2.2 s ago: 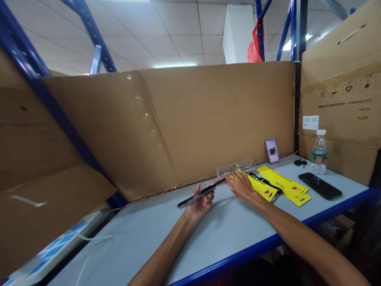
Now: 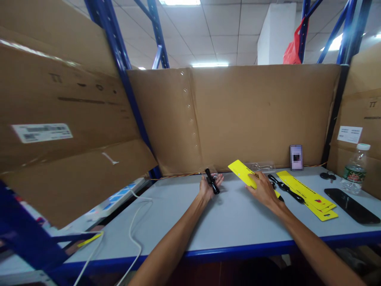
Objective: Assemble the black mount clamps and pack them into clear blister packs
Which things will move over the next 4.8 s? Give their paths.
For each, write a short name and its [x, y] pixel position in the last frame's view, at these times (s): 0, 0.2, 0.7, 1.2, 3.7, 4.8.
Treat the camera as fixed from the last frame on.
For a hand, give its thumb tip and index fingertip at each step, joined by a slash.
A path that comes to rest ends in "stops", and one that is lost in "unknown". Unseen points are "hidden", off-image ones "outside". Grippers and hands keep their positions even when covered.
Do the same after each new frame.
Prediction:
clear blister shell: [212, 180] [217, 182] [214, 183] [204, 181] [206, 184] [206, 183]
yellow and white backing card: [252, 179] [246, 183] [245, 185] [240, 201] [246, 201] [246, 201]
left hand: [203, 177]/[214, 173] [209, 177]/[220, 174] [204, 174]/[216, 174] [192, 178]/[203, 174] [195, 177]/[210, 173] [197, 176]/[211, 173]
right hand: [247, 186]/[248, 176] [243, 193]/[240, 181] [241, 190]/[241, 180] [241, 193]/[241, 195] [308, 162]/[308, 154] [307, 168]/[307, 157]

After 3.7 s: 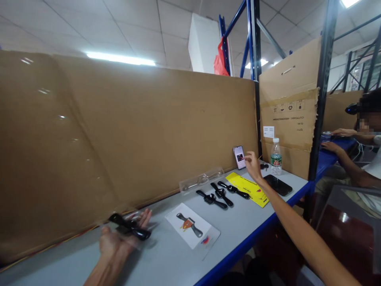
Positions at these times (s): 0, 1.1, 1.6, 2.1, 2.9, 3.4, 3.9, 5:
black watch-shaped clamp: [129, 226] [130, 225] [131, 226] [132, 226] [128, 226] [128, 225] [133, 222] [144, 220]
clear blister shell: [128, 228] [128, 228] [129, 229] [130, 227] [126, 227] [128, 225] [134, 223] [146, 221]
yellow and white backing card: [192, 227] [192, 227] [192, 227] [192, 227] [192, 227] [192, 227] [192, 227] [214, 246]
left hand: [102, 227]/[135, 209] [105, 226]/[137, 209] [109, 221]/[137, 208] [107, 225]/[137, 209] [103, 227]/[134, 209] [98, 229]/[131, 212] [104, 228]/[129, 213] [123, 218]/[144, 209]
right hand: [246, 159]/[245, 152] [250, 163]/[248, 154] [245, 163]/[245, 154] [245, 163]/[245, 154] [187, 238]/[182, 240] [275, 279]/[270, 276] [234, 273]/outside [236, 276]/[219, 259]

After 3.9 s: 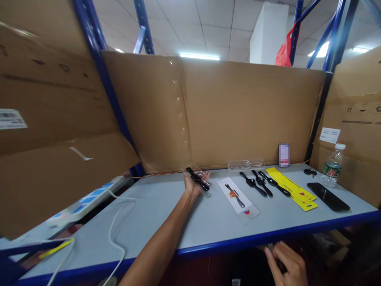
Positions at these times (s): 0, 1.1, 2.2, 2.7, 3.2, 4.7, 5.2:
black watch-shaped clamp: [198, 179] [204, 180] [208, 180] [209, 180] [207, 179] hidden hidden
clear blister shell: [198, 180] [204, 181] [208, 180] [210, 180] [208, 179] hidden hidden
yellow and white backing card: [237, 198] [260, 220] [238, 234] [239, 234] [236, 230] [212, 189] [207, 182]
left hand: [184, 175]/[197, 171] [193, 173]/[205, 172] [199, 171]/[210, 172] stops
right hand: [270, 251]/[268, 262] [276, 253]/[265, 231] [264, 273]/[241, 252] [268, 277]/[244, 244] [263, 274]/[246, 237] [212, 196]/[211, 184] [210, 192]/[209, 175]

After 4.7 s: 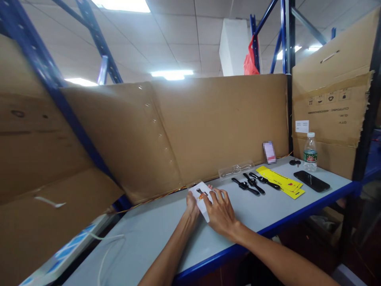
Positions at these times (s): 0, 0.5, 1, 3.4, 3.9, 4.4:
yellow and white backing card: [205, 201] [201, 195] [204, 196] [187, 208] stops
clear blister shell: hidden hidden hidden [226, 175] [221, 181] [222, 179]
right hand: [206, 207]/[203, 196] [204, 204]/[200, 187] [207, 208]/[202, 191] unknown

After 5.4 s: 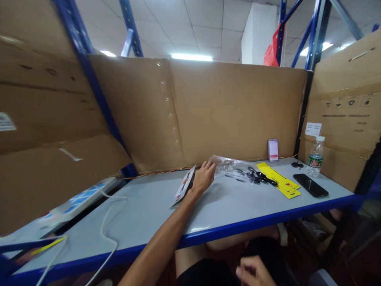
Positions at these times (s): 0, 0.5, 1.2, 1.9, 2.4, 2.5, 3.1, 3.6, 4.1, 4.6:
clear blister shell: [231, 168] [232, 182] [221, 176] [221, 173] [222, 175] [222, 176] [222, 176] [227, 180] [227, 178] [227, 176]
black watch-shaped clamp: [240, 177] [240, 177] [240, 177] [240, 177] [242, 179] [240, 181] [243, 182] [246, 175] [228, 179] [231, 178]
left hand: [213, 169]/[217, 167] [218, 169]/[223, 169] [212, 161]/[225, 163] [215, 164]/[223, 163] [217, 166]/[225, 166] [216, 166]/[225, 166] [217, 165]/[225, 166] [221, 168]/[228, 168] [224, 168]/[232, 169] [222, 166]/[229, 167]
right hand: [238, 267]/[240, 275] [247, 201]/[239, 211] [213, 199]/[208, 210] [248, 186]/[251, 185] [236, 191]/[240, 191] [239, 193]/[242, 193] [249, 195]/[247, 195] [250, 185]/[244, 191] [233, 190]/[232, 190] [232, 187]/[235, 191]

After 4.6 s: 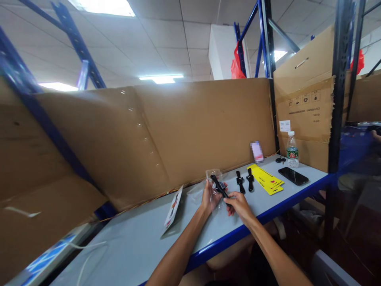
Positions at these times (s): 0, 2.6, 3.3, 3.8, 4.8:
clear blister shell: [217, 188] [208, 187] [224, 202] [216, 196] [213, 192]
black watch-shaped clamp: [220, 188] [231, 187] [225, 195] [214, 193] [211, 190]
yellow and white backing card: [266, 176] [266, 176] [266, 176] [266, 176] [273, 169]
left hand: [210, 179]/[217, 177] [202, 182]/[211, 184] [223, 182]/[231, 186] [207, 185]/[217, 183] [202, 183]/[212, 180]
right hand: [222, 197]/[226, 200] [231, 194]/[234, 199] [225, 174]/[229, 180] [263, 169]/[263, 167] [278, 170]/[278, 169]

